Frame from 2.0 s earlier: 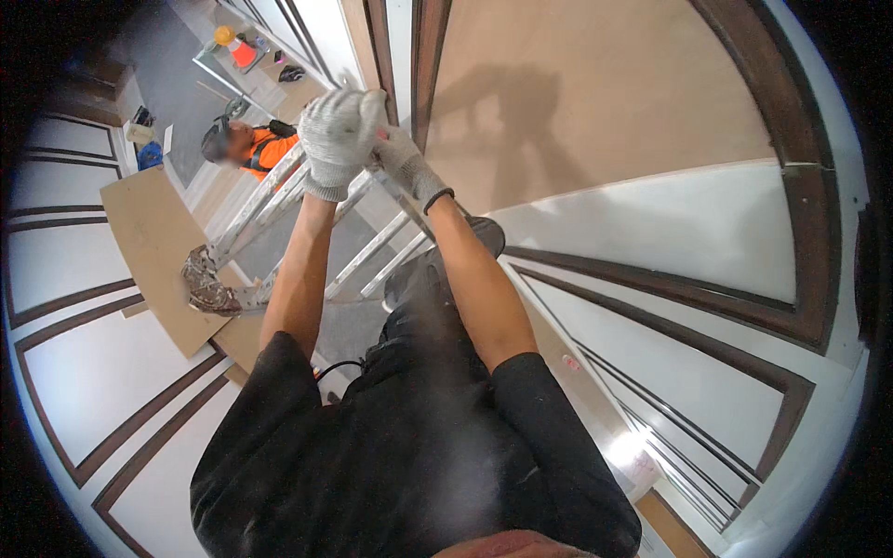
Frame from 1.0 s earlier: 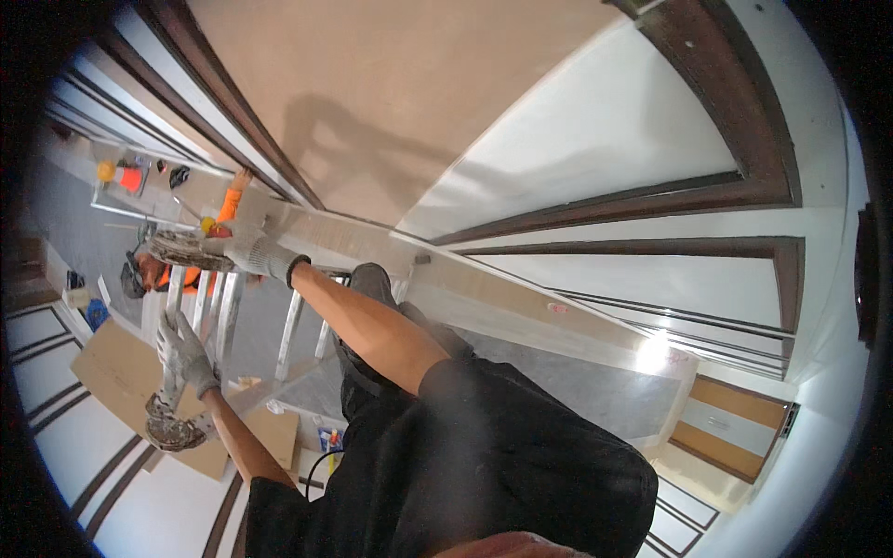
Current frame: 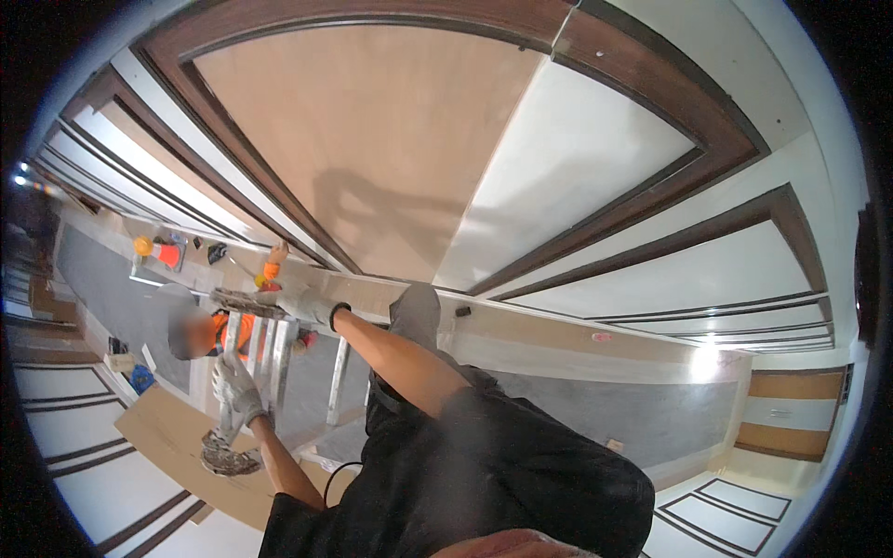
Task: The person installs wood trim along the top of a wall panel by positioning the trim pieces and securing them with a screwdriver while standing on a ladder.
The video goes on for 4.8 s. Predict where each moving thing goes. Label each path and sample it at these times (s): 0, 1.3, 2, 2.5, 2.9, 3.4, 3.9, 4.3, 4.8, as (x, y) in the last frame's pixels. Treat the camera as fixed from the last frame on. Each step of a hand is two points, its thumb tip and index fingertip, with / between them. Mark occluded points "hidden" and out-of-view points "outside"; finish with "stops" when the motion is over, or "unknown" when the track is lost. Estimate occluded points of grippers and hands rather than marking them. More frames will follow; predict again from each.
red and yellow screwdriver: (264, 282) (508, 395) (492, 351) (495, 367) (491, 359) (496, 359) (486, 361) (479, 361) (473, 363)
left hand: (231, 357)/(225, 362) (231, 312)/(229, 321) (234, 307)/(235, 316) (232, 302)/(238, 316) (232, 306)/(237, 317) (238, 308)/(239, 317) (234, 309)/(234, 315) (229, 310)/(227, 315) (234, 306)/(234, 313)
right hand: (257, 298)/(266, 307) (507, 394)/(509, 402) (476, 350)/(479, 356) (475, 365)/(481, 372) (477, 362)/(485, 368) (479, 363)/(484, 369) (472, 362)/(476, 368) (469, 365)/(473, 370) (464, 366)/(467, 373)

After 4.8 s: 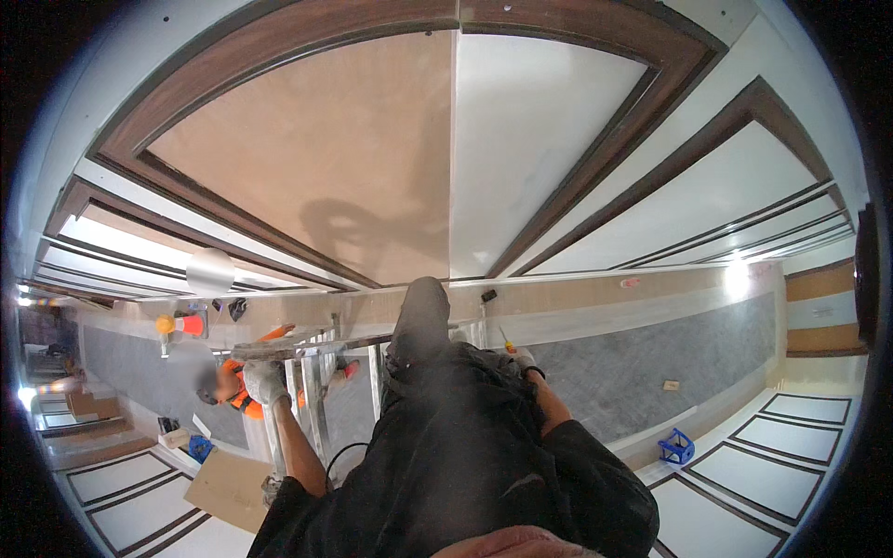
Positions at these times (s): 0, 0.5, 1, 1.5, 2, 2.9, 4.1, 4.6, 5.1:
red and yellow screwdriver: (509, 346) (513, 311) (477, 144) (453, 68) (409, 98) (492, 288) (492, 385) stops
L-shaped dark wood trim piece: (120, 151) (120, 151) (120, 151) (120, 151) (120, 151) (147, 124) (161, 133) (157, 146) (153, 142)
left hand: (263, 353)/(265, 360) (261, 353)/(266, 359) (259, 348)/(270, 357) (236, 327)/(243, 333) (149, 193)/(124, 203) (138, 102)/(128, 90) (250, 54)/(216, 12) (268, 73)/(229, 14) (266, 66)/(223, 15)
right hand: (501, 351)/(507, 357) (500, 319)/(505, 324) (452, 154)/(461, 152) (426, 69)/(439, 57) (401, 104)/(412, 87) (482, 292)/(492, 293) (481, 379)/(481, 386) stops

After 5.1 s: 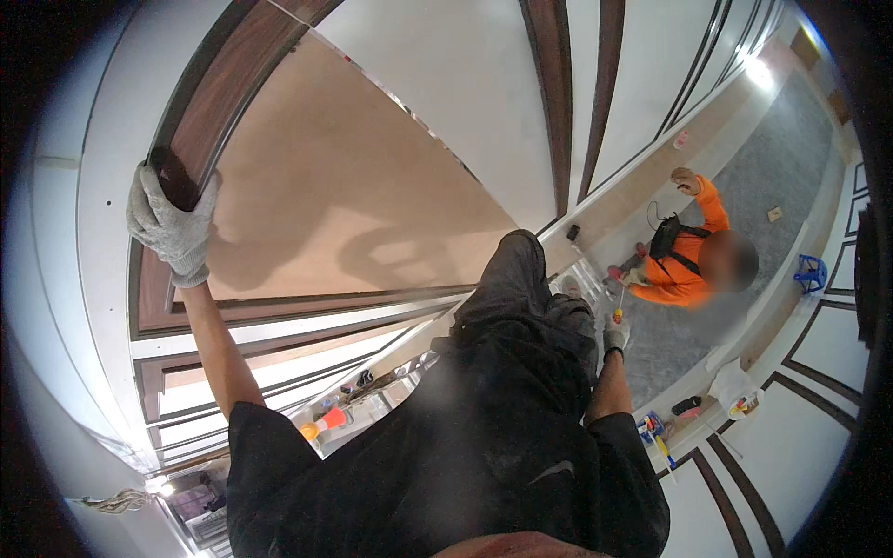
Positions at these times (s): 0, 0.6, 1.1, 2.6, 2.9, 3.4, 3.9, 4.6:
red and yellow screwdriver: (618, 315) (591, 231) (311, 84) (383, 73) (378, 60) (372, 52) stops
L-shaped dark wood trim piece: (156, 279) (155, 298) (146, 312) stops
left hand: (215, 169)/(148, 160) (217, 168)/(155, 151) (233, 135)/(160, 111) (241, 120)/(174, 98) stops
right hand: (607, 313)/(611, 319) (582, 234)/(589, 233) (288, 103)/(299, 100) (383, 87)/(392, 64) (377, 70)/(385, 50) (368, 64)/(381, 36) (370, 61)/(372, 53) (389, 81)/(360, 48)

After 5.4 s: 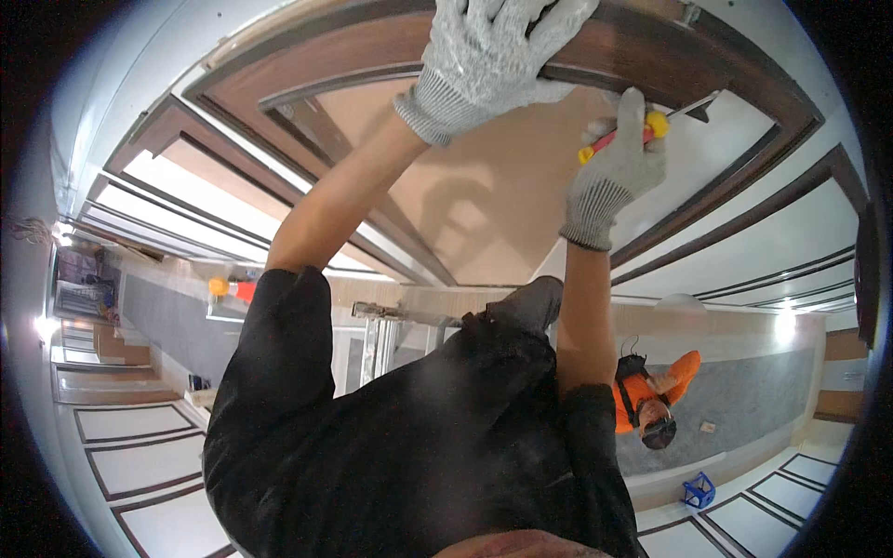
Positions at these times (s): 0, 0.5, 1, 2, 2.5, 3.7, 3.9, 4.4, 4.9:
red and yellow screwdriver: (650, 127) (660, 154) (659, 179) (657, 226) (653, 242) (690, 301) (673, 350) (700, 272) (741, 263)
L-shaped dark wood trim piece: (244, 91) (296, 81) (244, 112) (251, 175) (249, 186) (223, 208) (232, 215) (250, 156) (318, 75)
left hand: (571, 74)/outside (373, 110)/(280, 62) (306, 154)/(233, 168) (286, 214)/(214, 233) (284, 217)/(212, 235) (325, 238)/(249, 250) (347, 251)/(292, 257) (375, 246)/(318, 229) (408, 211)/(355, 182)
right hand: (631, 95)/(626, 107) (652, 102)/(649, 124) (668, 146)/(671, 137) (662, 186)/(665, 184) (660, 194)/(670, 193) (686, 255)/(694, 241) (690, 309)/(688, 291) (711, 233)/(708, 222) (762, 217)/(762, 207)

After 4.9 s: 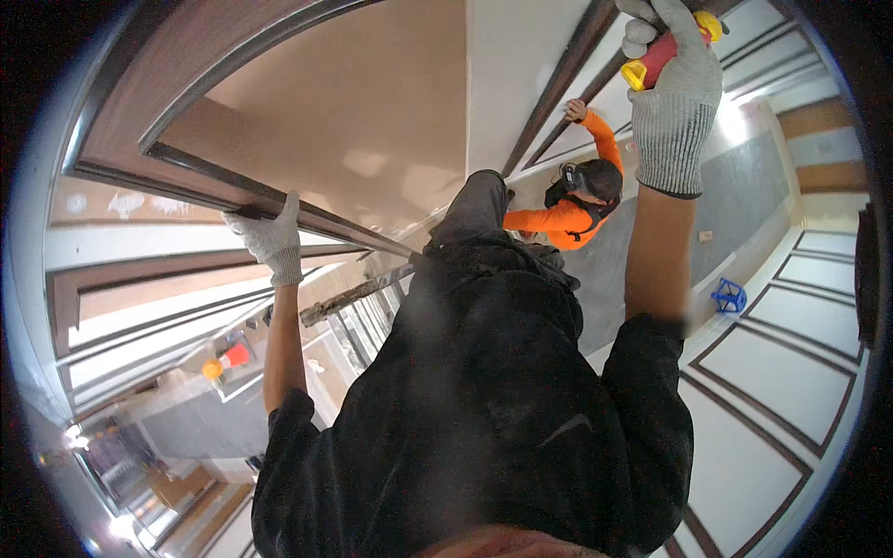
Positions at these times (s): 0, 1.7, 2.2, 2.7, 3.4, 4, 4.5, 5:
red and yellow screwdriver: (673, 49) hidden hidden hidden (778, 291) (612, 224) (570, 179) (533, 67)
L-shaped dark wood trim piece: (123, 139) (126, 26) outside (789, 54) (834, 197) stops
left hand: (294, 192)/(232, 201) (363, 90)/(273, 81) (516, 51)/outside (522, 71)/outside (333, 99)/(315, 59) (314, 106)/(311, 90) (351, 39)/(350, 26) outside

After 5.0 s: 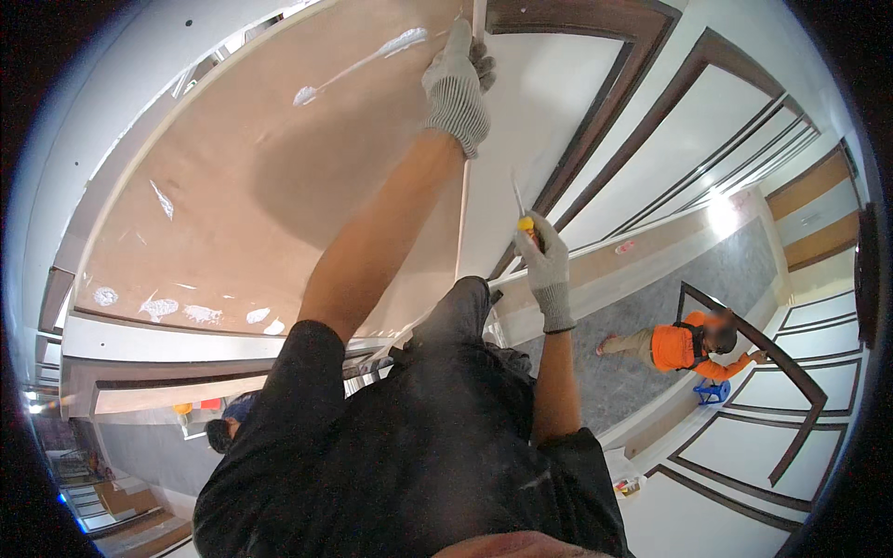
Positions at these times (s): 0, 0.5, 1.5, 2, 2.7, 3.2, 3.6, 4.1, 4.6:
red and yellow screwdriver: (526, 223) (561, 281) (548, 276) (546, 282) (557, 251) (595, 83) (575, 20) outside outside
left hand: (458, 29)/(475, 40) (455, 28)/(468, 31) (458, 33)/(469, 35) (452, 34)/(464, 34) (475, 45)/(486, 48) (550, 48)/(575, 55) outside outside outside
right hand: (522, 235)/(525, 218) (554, 287)/(556, 276) (543, 284)/(544, 274) (540, 287)/(542, 276) (550, 256)/(557, 245) (571, 73)/(587, 56) (547, 14)/outside outside outside

